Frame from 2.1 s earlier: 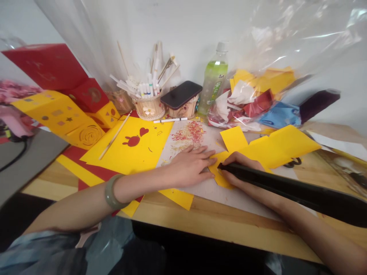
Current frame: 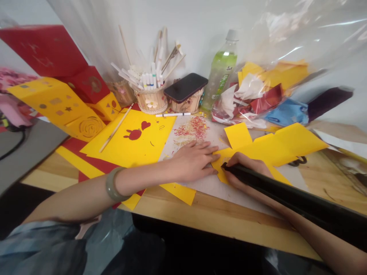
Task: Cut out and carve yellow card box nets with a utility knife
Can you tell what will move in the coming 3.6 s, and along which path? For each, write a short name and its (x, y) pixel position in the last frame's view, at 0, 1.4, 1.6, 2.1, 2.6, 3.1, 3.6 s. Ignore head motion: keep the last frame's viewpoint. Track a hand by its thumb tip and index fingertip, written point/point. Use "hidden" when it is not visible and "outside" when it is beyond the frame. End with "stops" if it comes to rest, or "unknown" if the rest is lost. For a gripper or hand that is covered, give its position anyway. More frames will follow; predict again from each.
black utility knife: (291, 197) (290, 193) (288, 192) (291, 192) (322, 162) (360, 175) outside
left hand: (217, 171)/(219, 157) (218, 171)/(219, 157) (217, 172)/(219, 157) (217, 171)/(219, 157) (216, 172)/(221, 156) (223, 183)/(222, 150) (217, 160)/(232, 149)
right hand: (227, 170)/(228, 169) (226, 167)/(228, 167) (226, 167)/(227, 167) (226, 168)/(227, 167) (248, 157)/(252, 153) (258, 147)/(262, 144) (270, 139)/(275, 139)

